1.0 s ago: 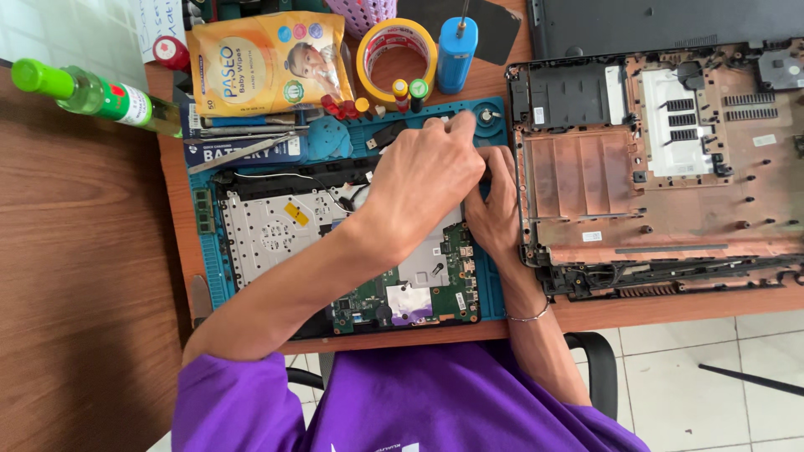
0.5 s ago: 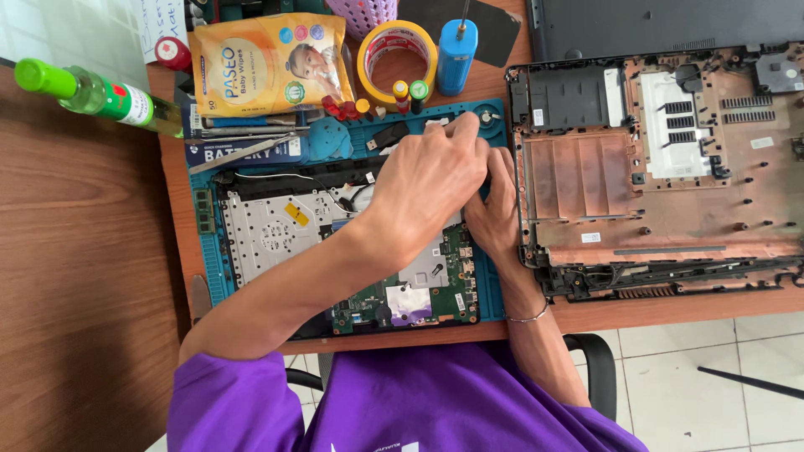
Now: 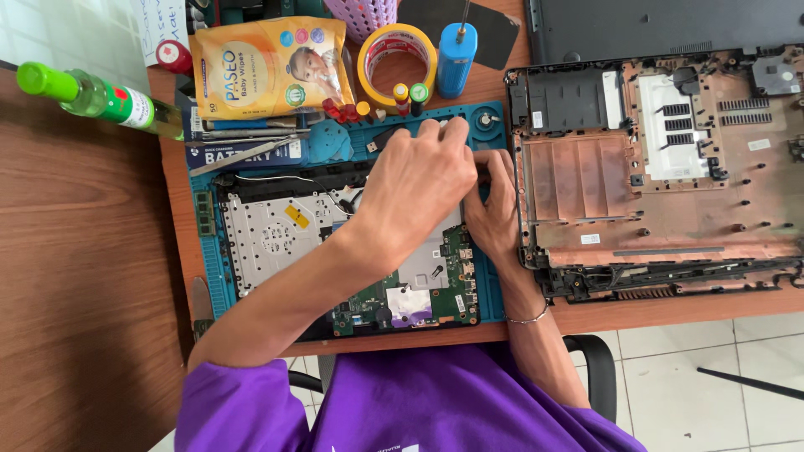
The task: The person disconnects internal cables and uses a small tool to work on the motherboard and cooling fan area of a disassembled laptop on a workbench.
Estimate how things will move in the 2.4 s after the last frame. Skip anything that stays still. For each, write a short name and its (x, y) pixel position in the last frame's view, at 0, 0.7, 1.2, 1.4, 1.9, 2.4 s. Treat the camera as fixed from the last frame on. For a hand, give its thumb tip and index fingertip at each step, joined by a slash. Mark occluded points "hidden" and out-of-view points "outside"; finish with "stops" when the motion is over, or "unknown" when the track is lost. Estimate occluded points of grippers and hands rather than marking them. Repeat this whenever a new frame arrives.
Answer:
small lime-green screwdriver: hidden hidden (453, 165) (456, 166) (458, 170) (395, 176)
left hand: (446, 165)/(444, 162) (434, 164)/(427, 163) (444, 177)/(442, 167) (445, 175)/(443, 171) (444, 177)/(435, 168) (392, 186)/(389, 174)
right hand: (466, 171)/(467, 161) (469, 168)/(465, 160) (468, 167)/(467, 159) (468, 166)/(467, 159) (469, 167)/(467, 158) (443, 181)/(452, 169)

